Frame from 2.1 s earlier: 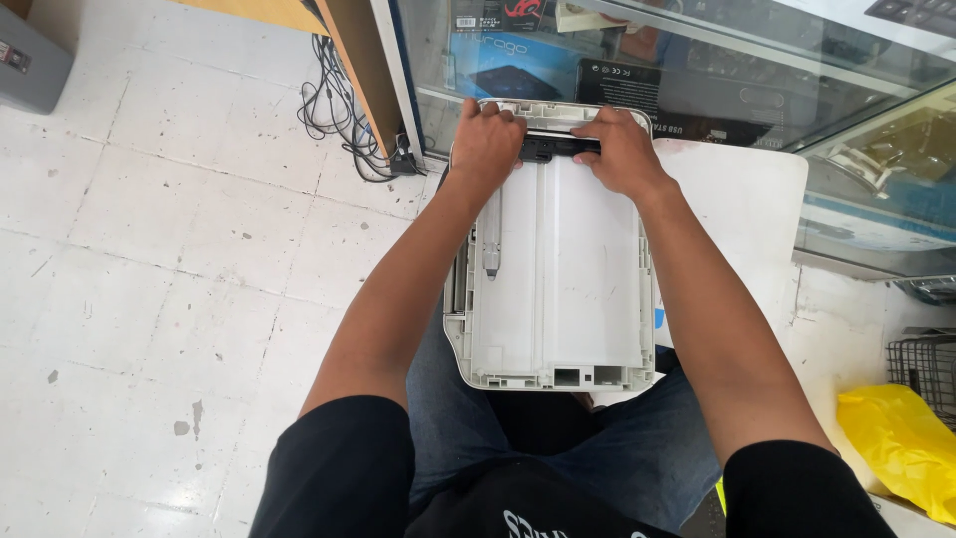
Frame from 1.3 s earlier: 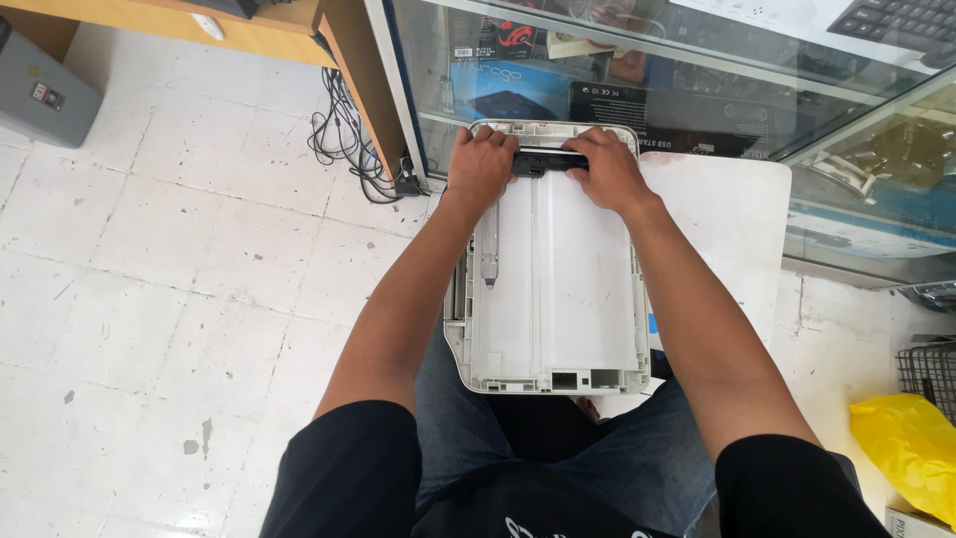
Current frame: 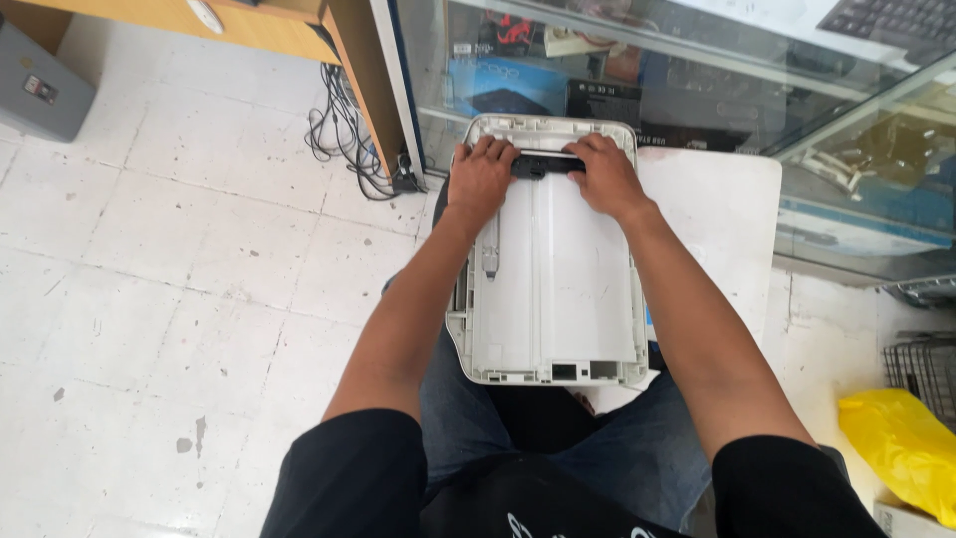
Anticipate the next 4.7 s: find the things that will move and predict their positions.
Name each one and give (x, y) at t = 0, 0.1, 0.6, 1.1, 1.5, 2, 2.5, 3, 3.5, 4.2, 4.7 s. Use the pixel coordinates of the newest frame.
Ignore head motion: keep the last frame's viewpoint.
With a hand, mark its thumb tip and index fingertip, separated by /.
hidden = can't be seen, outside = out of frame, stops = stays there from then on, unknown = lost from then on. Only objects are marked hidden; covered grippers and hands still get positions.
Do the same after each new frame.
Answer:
black scanner carriage bar: (548, 163) (547, 161) (550, 165) (550, 252) (552, 338) (551, 301) (550, 199) (550, 153) (550, 186) (551, 301) (550, 345)
left hand: (511, 178)/(515, 154) (509, 177)/(514, 151) (510, 178)/(512, 156) (512, 270)/(511, 243) (507, 360)/(508, 327) (503, 320)/(507, 291) (506, 217)/(508, 193) (508, 169)/(509, 151) (510, 207)/(513, 185) (511, 309)/(512, 295) (510, 354)/(511, 340)
right hand: (571, 177)/(568, 149) (572, 175)/(567, 149) (570, 178)/(566, 150) (574, 266)/(570, 240) (577, 354)/(569, 327) (575, 314)/(569, 293) (574, 210)/(569, 194) (573, 164)/(565, 151) (574, 200)/(568, 187) (574, 311)/(569, 303) (575, 352)/(570, 348)

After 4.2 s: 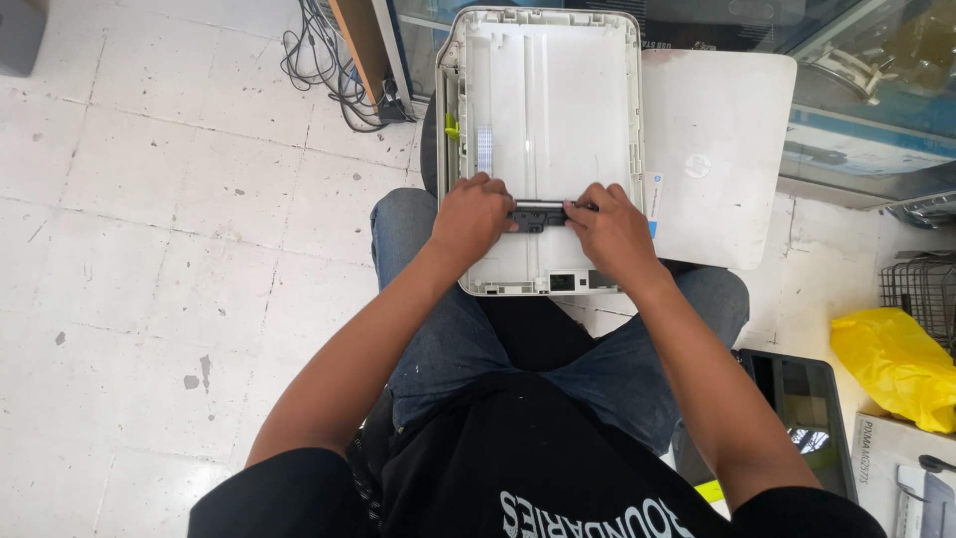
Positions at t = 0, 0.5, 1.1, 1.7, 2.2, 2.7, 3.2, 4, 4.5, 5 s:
black scanner carriage bar: (548, 214) (547, 259) (546, 254) (541, 151) (544, 70) (547, 50) (548, 48) (541, 48) (553, 47) (550, 47)
left hand: (506, 225)/(507, 211) (507, 272)/(507, 257) (513, 262)/(511, 244) (512, 156)/(508, 141) (514, 77)/(512, 59) (519, 56)/(513, 35) (519, 62)/(512, 33) (480, 28)/(494, 18) (507, 59)/(511, 30) (522, 64)/(509, 29)
right hand: (572, 223)/(566, 215) (573, 263)/(567, 260) (576, 255)/(567, 248) (574, 154)/(566, 147) (574, 69)/(564, 59) (574, 49)/(567, 37) (572, 63)/(564, 39) stops

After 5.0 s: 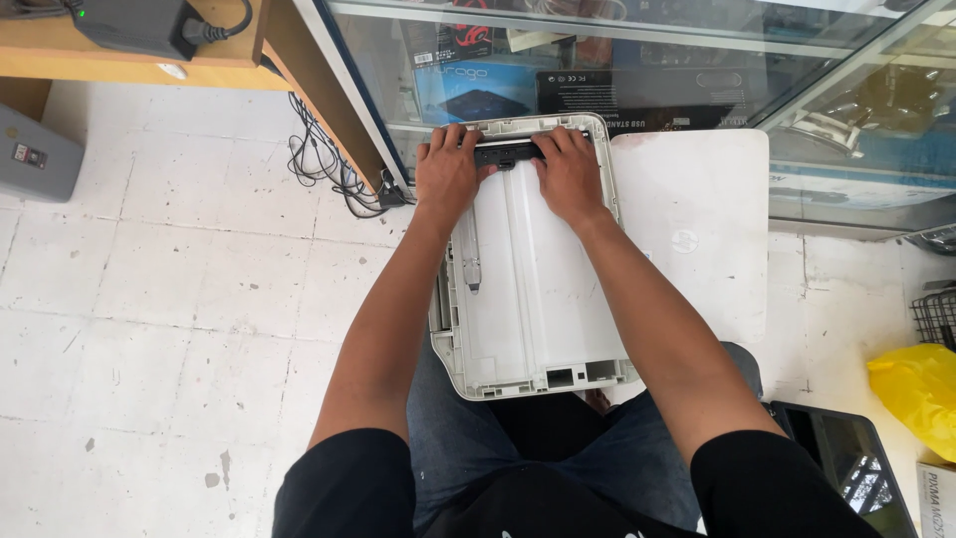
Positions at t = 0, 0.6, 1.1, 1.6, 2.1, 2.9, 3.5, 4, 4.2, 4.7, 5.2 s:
black scanner carriage bar: (517, 149) (516, 162) (520, 213) (529, 297) (532, 355) (522, 246) (517, 155) (516, 153) (517, 155) (511, 151) (508, 155)
left hand: (492, 167)/(477, 138) (493, 182)/(479, 154) (491, 230)/(483, 201) (496, 318)/(488, 286) (499, 368)/(491, 345) (490, 251)/(483, 237) (488, 160)/(479, 144) (488, 160)/(478, 140) (487, 163)/(478, 142) (465, 175)/(429, 121) (459, 180)/(453, 143)
right hand: (536, 161)/(533, 141) (537, 170)/(534, 152) (543, 224)/(543, 205) (553, 304)/(551, 288) (560, 353)/(556, 344) (547, 247)/(544, 239) (537, 154)/(532, 140) (535, 156)/(533, 140) (537, 161)/(535, 146) (522, 161)/(532, 141) (526, 158)/(529, 139)

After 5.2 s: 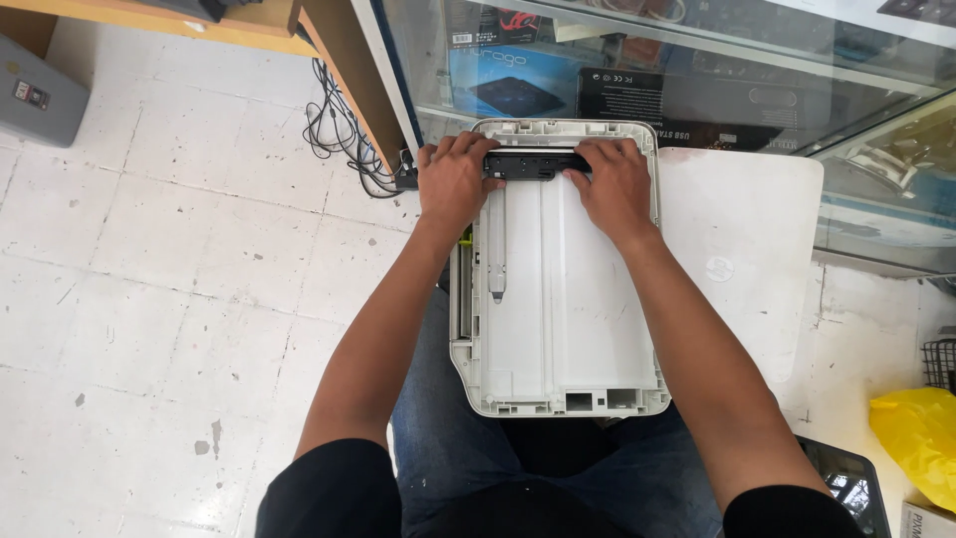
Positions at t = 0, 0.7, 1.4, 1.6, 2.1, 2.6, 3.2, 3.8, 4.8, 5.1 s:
black scanner carriage bar: (551, 164) (562, 164) (560, 170) (560, 195) (558, 293) (557, 351) (555, 353) (557, 351) (559, 355) (558, 362)
left hand: (495, 184)/(493, 145) (543, 180)/(552, 153) (535, 186)/(546, 157) (537, 211)/(546, 183) (536, 313)/(543, 285) (534, 373)/(544, 342) (535, 368)/(543, 344) (537, 357)/(543, 341) (542, 434)/(545, 349) (541, 426)/(544, 358)
right hand: (570, 170)/(575, 149) (572, 174)/(566, 149) (573, 181)/(567, 155) (576, 207)/(569, 182) (575, 314)/(568, 286) (573, 369)/(567, 345) (569, 372)/(565, 348) (573, 368)/(564, 345) (575, 366)/(567, 343) (574, 376)/(565, 353)

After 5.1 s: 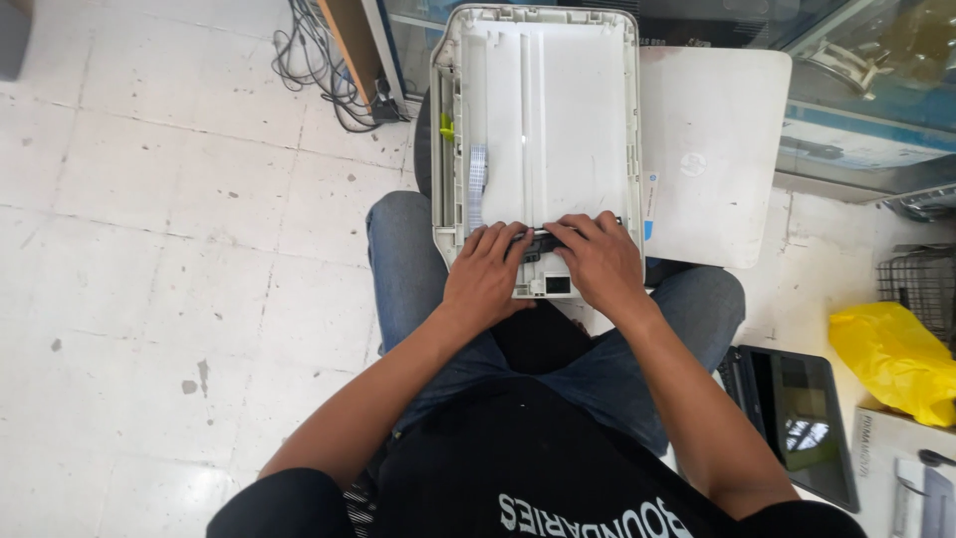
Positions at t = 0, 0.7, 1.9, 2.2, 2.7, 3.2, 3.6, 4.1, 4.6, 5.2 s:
black scanner carriage bar: (542, 241) (544, 257) (542, 256) (544, 255) (543, 232) (540, 117) (546, 48) (550, 41) (549, 45) (548, 58)
left hand: (528, 306)/(529, 237) (522, 275)/(529, 252) (523, 303)/(528, 251) (527, 304)/(530, 250) (525, 252)/(529, 223) (523, 137)/(528, 110) (526, 72)/(531, 43) (532, 67)/(533, 36) (530, 73)/(533, 39) (528, 86)/(531, 49)
right hand: (559, 252)/(549, 231) (560, 265)/(554, 249) (561, 260)/(552, 248) (562, 260)/(552, 246) (559, 234)/(550, 218) (559, 120)/(555, 103) (556, 50)/(564, 35) (557, 64)/(560, 34) (552, 76)/(563, 41) (557, 75)/(561, 54)

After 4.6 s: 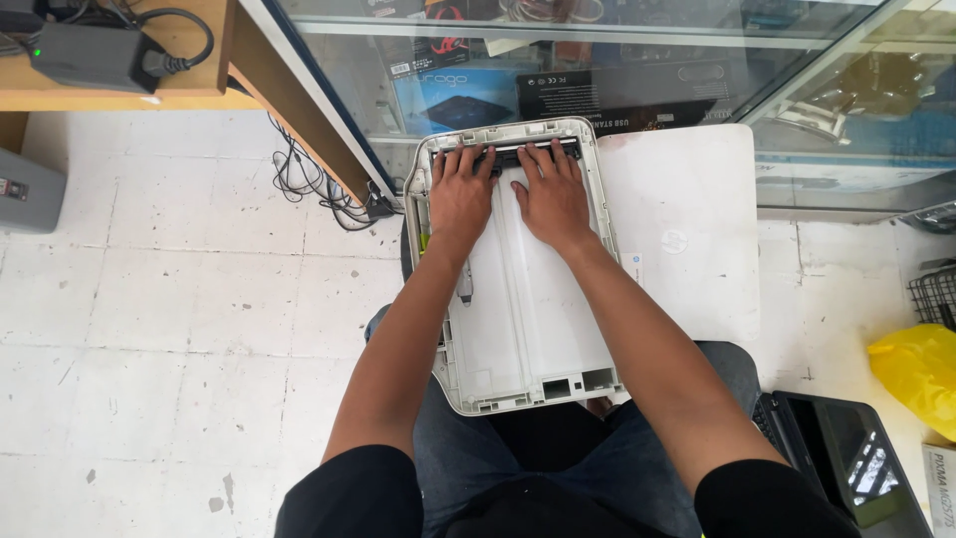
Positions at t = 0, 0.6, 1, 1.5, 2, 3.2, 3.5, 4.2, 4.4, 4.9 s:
black scanner carriage bar: (508, 155) (509, 166) (515, 209) (526, 310) (528, 325) (507, 166) (507, 166) (507, 165) (507, 177) (517, 233)
left hand: (494, 180)/(492, 150) (494, 192)/(491, 160) (499, 231)/(499, 201) (509, 330)/(510, 302) (512, 345)/(512, 318) (490, 185)/(491, 162) (489, 184)/(491, 160) (488, 182)/(488, 159) (489, 194)/(488, 170) (496, 248)/(500, 224)
right hand: (514, 184)/(519, 151) (520, 181)/(521, 160) (527, 221)/(532, 209) (547, 326)/(547, 311) (548, 336)/(545, 322) (523, 182)/(521, 164) (524, 179)/(522, 164) (524, 175)/(522, 160) (526, 186)/(522, 172) (541, 245)/(538, 237)

